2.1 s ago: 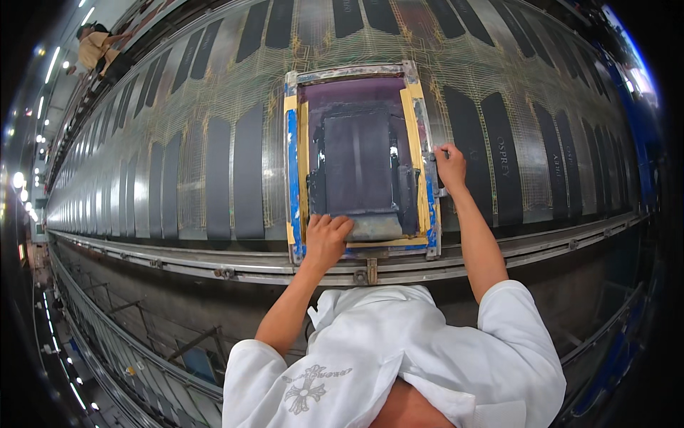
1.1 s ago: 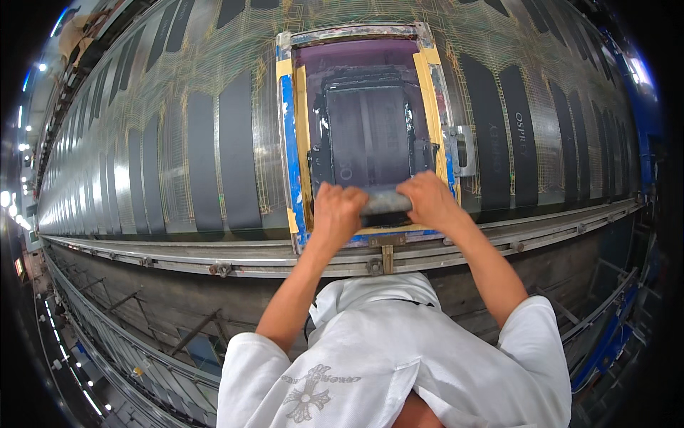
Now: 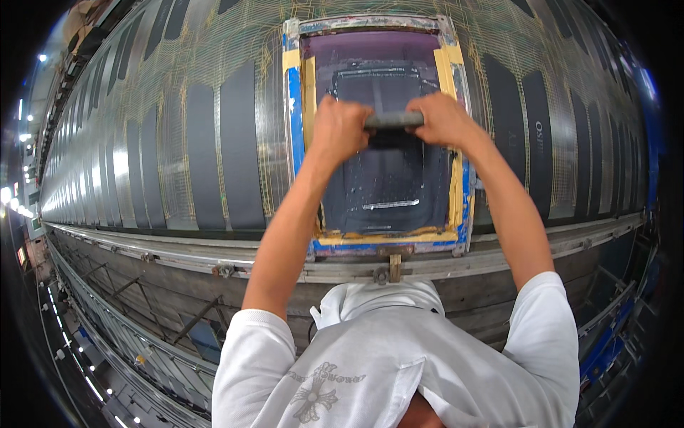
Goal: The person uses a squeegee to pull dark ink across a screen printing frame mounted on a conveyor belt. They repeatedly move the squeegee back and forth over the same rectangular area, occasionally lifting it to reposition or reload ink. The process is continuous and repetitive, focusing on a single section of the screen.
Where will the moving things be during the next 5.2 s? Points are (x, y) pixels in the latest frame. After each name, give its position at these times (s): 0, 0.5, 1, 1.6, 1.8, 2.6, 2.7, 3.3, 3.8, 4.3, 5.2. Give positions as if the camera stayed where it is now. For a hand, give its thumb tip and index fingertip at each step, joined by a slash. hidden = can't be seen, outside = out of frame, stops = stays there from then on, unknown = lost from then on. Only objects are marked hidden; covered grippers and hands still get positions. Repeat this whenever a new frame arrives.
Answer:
grey-handled squeegee: (389, 122) (393, 213) (358, 202) (241, 237) (243, 227) (230, 113) (234, 142) (228, 127) (230, 99) (242, 219) (157, 223)
screen printing frame with blue and yellow tape: (378, 137) (373, 131) (352, 115) (238, 147) (256, 143) (241, 148) (241, 148) (241, 148) (241, 148) (241, 148) (164, 162)
left hand: (365, 134)/(368, 122) (363, 222)/(370, 214) (329, 216)/(338, 202) (223, 245)/(226, 236) (222, 235)/(227, 222) (217, 124)/(217, 114) (216, 154)/(219, 143) (211, 138)/(212, 129) (219, 112)/(216, 102) (223, 225)/(225, 215) (153, 232)/(149, 223)
right hand: (415, 132)/(415, 123) (474, 125)/(481, 117) (462, 98)/(464, 98) (318, 120)/(329, 120) (323, 123)/(335, 123) (252, 116)/(248, 108) (258, 146)/(250, 137) (247, 131)/(247, 123) (247, 105)/(249, 97) (255, 198)/(264, 179) (203, 138)/(213, 138)

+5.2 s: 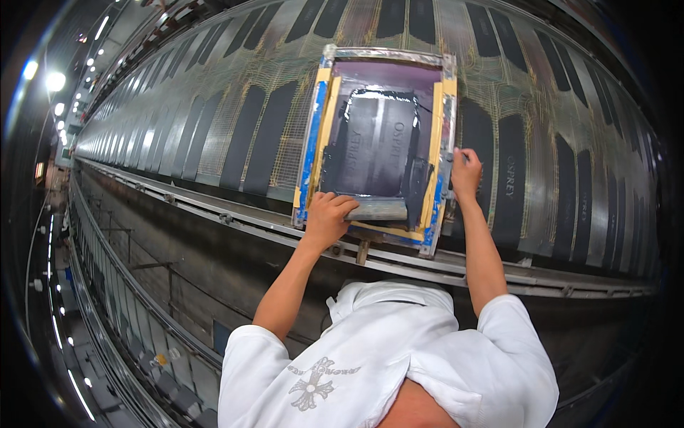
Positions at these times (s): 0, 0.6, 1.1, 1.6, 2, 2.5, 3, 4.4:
grey-handled squeegee: (370, 210) (365, 183) (381, 106) (359, 204) (377, 137) (382, 109) (361, 209) (246, 197)
screen printing frame with blue and yellow tape: (379, 148) (376, 153) (372, 152) (372, 152) (372, 152) (372, 152) (372, 152) (271, 136)
left hand: (348, 219)/(359, 205) (337, 182)/(351, 173) (365, 111)/(365, 104) (337, 205)/(350, 194) (357, 139)/(362, 133) (367, 115)/(367, 106) (334, 211)/(344, 201) (230, 203)/(235, 191)
right hand: (458, 149)/(460, 154) (448, 155)/(455, 160) (394, 116)/(399, 106) (385, 213)/(382, 199) (397, 147)/(395, 137) (398, 121)/(399, 114) (376, 211)/(383, 192) (333, 131)/(340, 133)

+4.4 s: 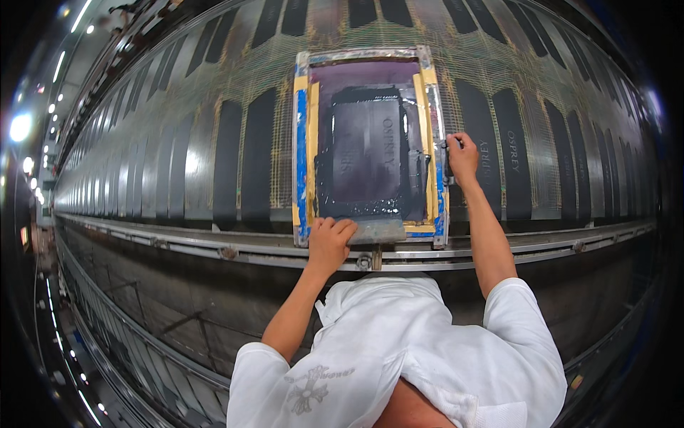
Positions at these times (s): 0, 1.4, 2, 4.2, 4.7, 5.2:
grey-handled squeegee: (370, 230) (374, 203) (374, 116) (400, 163) (371, 191) (380, 183)
clear plastic bottle with yellow label: hidden hidden hidden outside (227, 397) (316, 259)
left hand: (343, 243)/(354, 227) (352, 209)/(358, 200) (357, 120)/(361, 113) (271, 419)/(268, 421) (244, 387)/(230, 388) (309, 250)/(304, 224)
right hand: (446, 136)/(449, 138) (409, 209)/(416, 181) (496, 246)/(498, 237) (405, 175)/(414, 153) (390, 199)/(387, 183) (399, 191)/(395, 176)

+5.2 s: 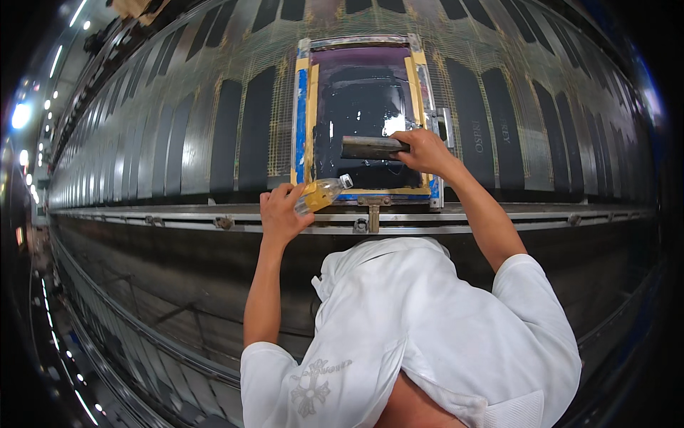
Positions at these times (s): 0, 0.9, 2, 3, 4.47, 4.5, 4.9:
grey-handled squeegee: (376, 148) (378, 157) (384, 157) (369, 165) (372, 178) (361, 178) (369, 180)
clear plastic bottle with yellow label: (317, 195) (304, 173) (312, 177) (251, 279) (260, 422) (260, 422) hidden
left hand: (306, 215)/(302, 187) (294, 189)/(304, 166) (303, 193)/(311, 171) (284, 268)/(262, 263) (252, 372)/(245, 379) (257, 352)/(245, 357) (348, 192)/(355, 175)
right hand: (395, 155)/(391, 141) (395, 167)/(394, 153) (400, 167)/(400, 153) (401, 166)/(385, 152) (399, 186)/(388, 172) (395, 186)/(383, 171) (384, 186)/(384, 170)

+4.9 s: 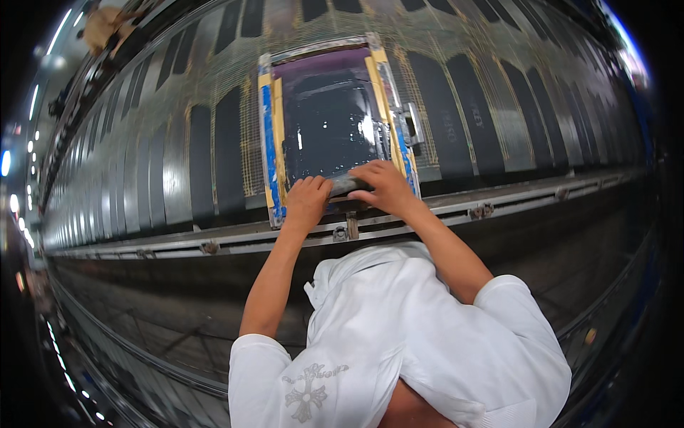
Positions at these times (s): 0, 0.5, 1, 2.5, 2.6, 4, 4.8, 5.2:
grey-handled squeegee: (344, 186) (345, 193) (350, 198) (350, 187) (349, 186) (337, 197) (338, 181) (343, 197)
left hand: (326, 201)/(330, 183) (321, 208)/(332, 190) (329, 208)/(338, 195) (331, 210)/(341, 194) (326, 201)/(336, 185) (317, 206)/(327, 190) (315, 197)/(329, 181) (320, 210)/(333, 192)
right hand: (360, 190)/(357, 174) (437, 204)/(439, 198) stops

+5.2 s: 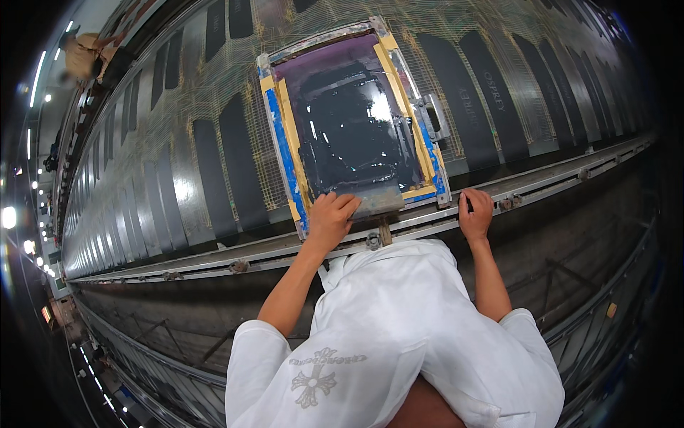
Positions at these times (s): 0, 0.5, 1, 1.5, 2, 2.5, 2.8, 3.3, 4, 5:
grey-handled squeegee: (369, 201) (369, 192) (366, 198) (363, 192) (359, 203) (360, 184) (361, 185) (355, 195) (363, 176) (295, 178)
screen printing frame with blue and yellow tape: (349, 123) (349, 123) (348, 125) (346, 119) (347, 115) (346, 113) (348, 114) (347, 109) (346, 116) (349, 120)
left hand: (347, 217)/(358, 198) (347, 208)/(358, 190) (348, 215)/(357, 195) (348, 208)/(355, 192) (339, 217)/(350, 201) (342, 208)/(350, 186) (342, 206)/(351, 185) (331, 208)/(347, 191) (344, 171)/(360, 168) (305, 190)/(295, 197)
right hand: (463, 195)/(464, 191) (463, 176)/(465, 170) (417, 88)/(425, 88) (424, 86)/(428, 89) (424, 86)/(430, 88) (424, 85)/(429, 88) (426, 86)/(430, 87) (423, 88)/(428, 89) stops

